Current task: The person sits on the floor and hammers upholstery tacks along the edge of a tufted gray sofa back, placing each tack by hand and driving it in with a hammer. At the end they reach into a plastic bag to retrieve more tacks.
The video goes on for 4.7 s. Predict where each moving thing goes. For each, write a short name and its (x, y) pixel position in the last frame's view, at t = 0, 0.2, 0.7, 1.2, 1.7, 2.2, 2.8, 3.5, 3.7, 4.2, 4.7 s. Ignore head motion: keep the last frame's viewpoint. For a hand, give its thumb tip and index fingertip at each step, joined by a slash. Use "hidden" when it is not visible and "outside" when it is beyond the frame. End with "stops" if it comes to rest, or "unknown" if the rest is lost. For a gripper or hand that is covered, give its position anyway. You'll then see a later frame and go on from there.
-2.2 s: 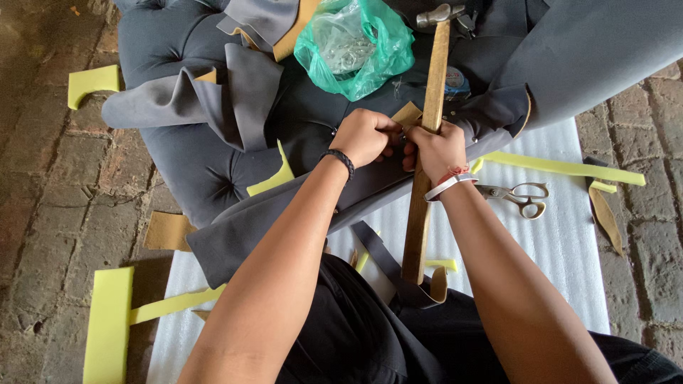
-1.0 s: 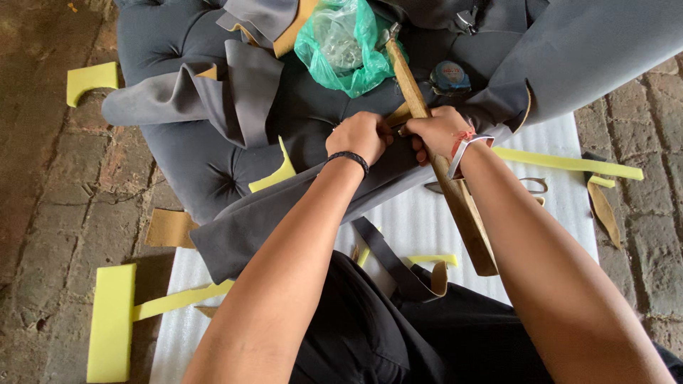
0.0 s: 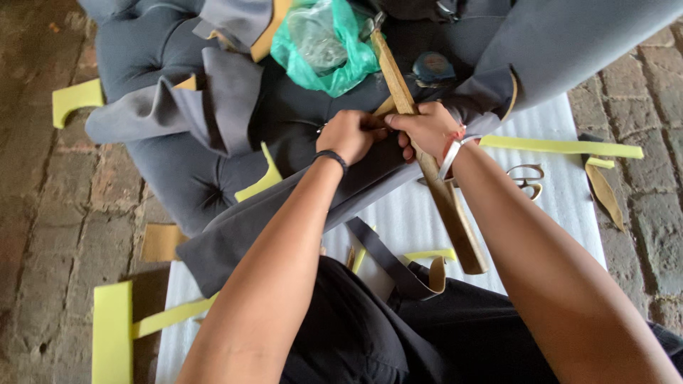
wooden-handled hammer: (423, 141) (455, 141) (485, 177) (477, 188) (471, 188) (468, 190) (462, 186) (462, 185) (465, 183) (477, 171) (472, 172)
left hand: (383, 134)/(380, 127) (376, 136)/(376, 132) (372, 141)/(371, 135) (371, 141)/(369, 136) (379, 137)/(375, 135) (371, 138)/(370, 135) (380, 140)/(376, 128) (373, 135)/(374, 132) (372, 133)/(375, 132) (371, 139)/(374, 132) (359, 142)/(358, 136)
right hand: (391, 120)/(399, 131) (434, 143)/(431, 138) (488, 201)/(504, 193) (483, 203)/(487, 214) (473, 202)/(485, 212) (471, 205)/(484, 211) (465, 201)/(477, 207) (467, 198)/(478, 207) (463, 197)/(477, 207) (475, 188)/(487, 200) (476, 184)/(478, 186)

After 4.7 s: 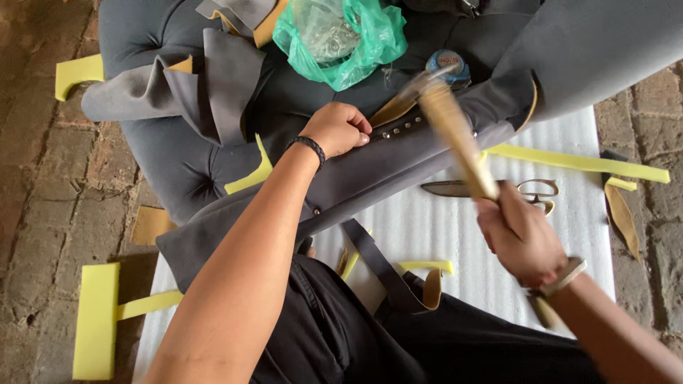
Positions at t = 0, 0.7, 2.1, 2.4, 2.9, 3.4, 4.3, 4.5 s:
wooden-handled hammer: (480, 181) (470, 193) (481, 179) (432, 109) (431, 107) (422, 124) (414, 128) (422, 125)
left hand: (365, 139)/(364, 132) (368, 137)/(369, 131) (336, 119)/(336, 120) (388, 117)/(389, 122) (393, 107)/(393, 95) (380, 145)/(376, 131) (385, 138)/(379, 130) (377, 137)/(376, 130)
right hand: (482, 195)/(485, 196) (467, 209)/(484, 213) (465, 203)/(476, 191) (400, 117)/(400, 123) (403, 109)/(403, 115) (399, 127)/(401, 136) (391, 128)/(397, 134) (397, 126)/(406, 137)

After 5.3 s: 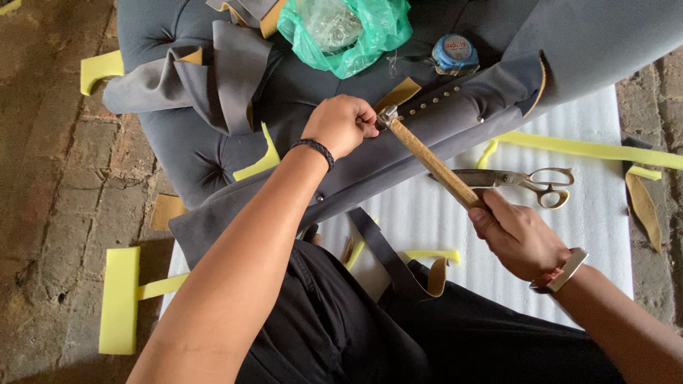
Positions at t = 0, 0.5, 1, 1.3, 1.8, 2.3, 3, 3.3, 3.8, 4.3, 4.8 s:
wooden-handled hammer: (465, 195) (468, 192) (470, 185) (476, 184) (475, 187) (461, 194) (481, 193) (467, 191) (492, 189) (515, 196) (483, 173)
left hand: (372, 126)/(371, 125) (382, 134)/(382, 121) (381, 134)/(379, 120) (376, 133)/(378, 124) (370, 132)/(373, 118) (369, 131)/(375, 117) (364, 126)/(370, 114) (363, 125)/(370, 115) (370, 124)/(376, 114) (371, 120)/(377, 113) (340, 120)/(341, 109)
right hand: (473, 213)/(484, 223) (477, 207)/(484, 221) (479, 199)/(473, 206) (479, 196)/(474, 201) (476, 196)/(473, 209) (470, 210)/(468, 222) (483, 213)/(479, 215) (472, 212)/(486, 217) (488, 199)/(498, 189) (497, 190)/(504, 212) (463, 193)/(474, 185)

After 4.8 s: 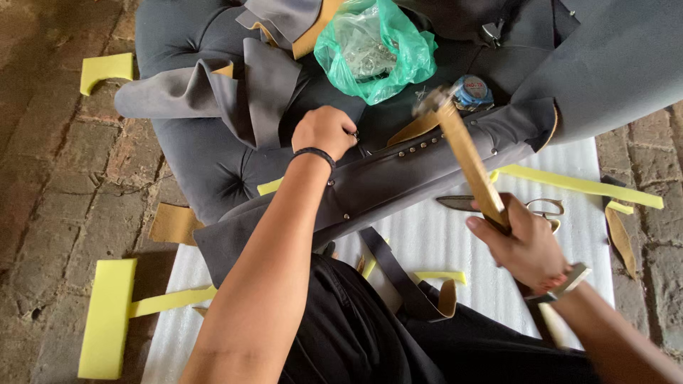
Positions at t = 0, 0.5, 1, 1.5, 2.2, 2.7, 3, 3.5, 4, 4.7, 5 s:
wooden-handled hammer: (489, 201) (467, 165) (436, 134) (429, 132) (433, 146) (428, 146) (428, 146) (424, 148) (493, 209) (476, 211) (468, 214)
silver upholstery tack: hidden hidden (407, 137) hidden hidden (394, 154) stops
left hand: (352, 141)/(353, 131) (361, 145)/(376, 143) (393, 134)/(399, 129) (401, 129)/(399, 129) (388, 160)/(384, 151) (390, 157)/(395, 148) (389, 158)/(393, 147) (395, 157)/(392, 148) (391, 160)/(388, 152) (386, 162)/(385, 152) (383, 162)/(383, 150)
right hand: (471, 218)/(479, 210) (442, 187)/(439, 186) (410, 134)/(412, 139) (403, 132)/(403, 138) (409, 145)/(414, 154) (404, 150)/(411, 155) (402, 149)/(411, 156) (401, 149)/(410, 158) (485, 204)/(486, 225) (477, 223)/(491, 239) (471, 227)/(484, 242)

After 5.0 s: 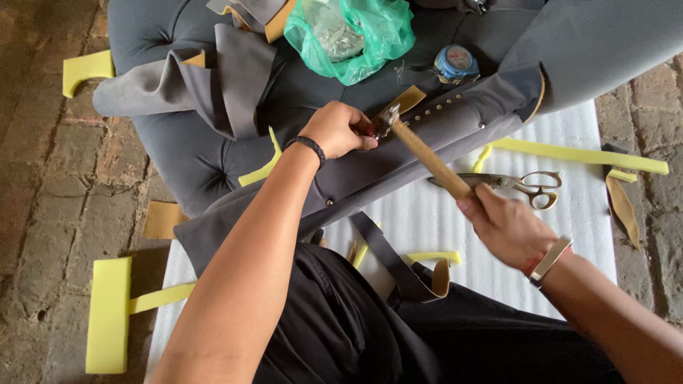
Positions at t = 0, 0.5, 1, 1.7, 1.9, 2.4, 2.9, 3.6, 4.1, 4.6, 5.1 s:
wooden-handled hammer: (461, 192) (456, 195) (480, 193) (460, 198) (497, 172) (514, 163) (522, 135) (484, 192) (469, 198) (489, 195) (467, 201)
left hand: (372, 145)/(371, 132) (361, 145)/(365, 123) (355, 144)/(360, 125) (359, 143)/(365, 125) (360, 143)/(365, 125) (367, 136)/(373, 120) (371, 135)/(376, 119) (364, 133)/(368, 121) stops
right hand: (465, 206)/(479, 220) (460, 207)/(471, 218) (475, 199)/(473, 205) (462, 209)/(467, 218) (491, 182)/(503, 197) (505, 172)/(518, 187) (514, 142)/(508, 148) (472, 206)/(492, 188) (473, 213)/(493, 204) (476, 212)/(497, 199) (467, 222)/(482, 211)

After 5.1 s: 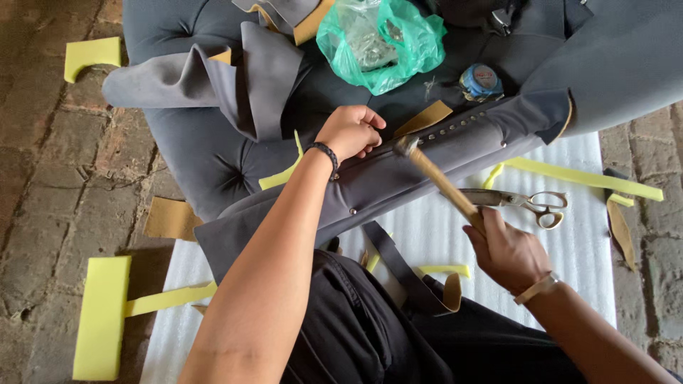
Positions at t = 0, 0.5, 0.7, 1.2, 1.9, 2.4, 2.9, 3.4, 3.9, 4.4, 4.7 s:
wooden-handled hammer: (473, 215) (515, 217) (491, 209) (470, 214) (461, 211) (480, 196) (426, 124) (420, 133) (418, 135) (413, 135) (410, 139)
silver upholstery tack: hidden hidden hidden hidden hidden hidden (389, 130) (395, 147) (392, 146) (388, 147) (387, 143)
left hand: (375, 138)/(381, 129) (377, 140)/(381, 128) (376, 139)/(380, 127) (375, 139)/(379, 128) (369, 136)/(376, 126) (352, 130)/(355, 128) (381, 127)/(384, 127) (380, 165)/(371, 152) (378, 156)/(375, 149) (383, 158)/(383, 145) (386, 155)/(382, 145)
right hand: (472, 236)/(487, 226) (489, 224)/(515, 215) (482, 227)/(496, 221) (471, 230)/(488, 225) (459, 232)/(477, 227) (465, 208)/(481, 196) (397, 129)/(395, 131) (399, 145)/(403, 153) (397, 143)/(403, 152) (394, 146)/(402, 156) (391, 142)/(399, 154)

